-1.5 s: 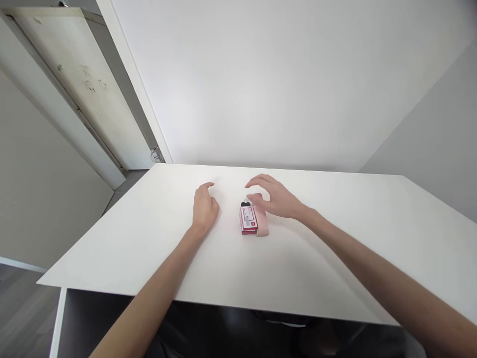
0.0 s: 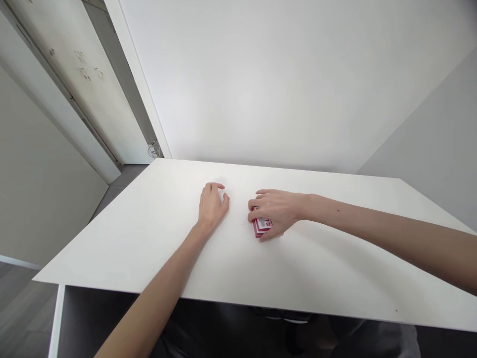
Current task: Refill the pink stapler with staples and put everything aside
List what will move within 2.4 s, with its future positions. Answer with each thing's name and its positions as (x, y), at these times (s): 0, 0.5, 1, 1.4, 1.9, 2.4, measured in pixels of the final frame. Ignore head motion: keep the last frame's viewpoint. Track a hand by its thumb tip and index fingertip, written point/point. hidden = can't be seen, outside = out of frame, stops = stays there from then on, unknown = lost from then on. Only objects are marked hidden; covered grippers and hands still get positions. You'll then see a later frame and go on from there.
red and white staple box: (262, 225) (329, 224) (368, 225) (376, 219) stops
right hand: (261, 240)/(256, 227) (333, 236)/(314, 225) (348, 234)/(335, 222) (297, 221)/(288, 202) (312, 202)/(308, 190) (322, 199)/(320, 187)

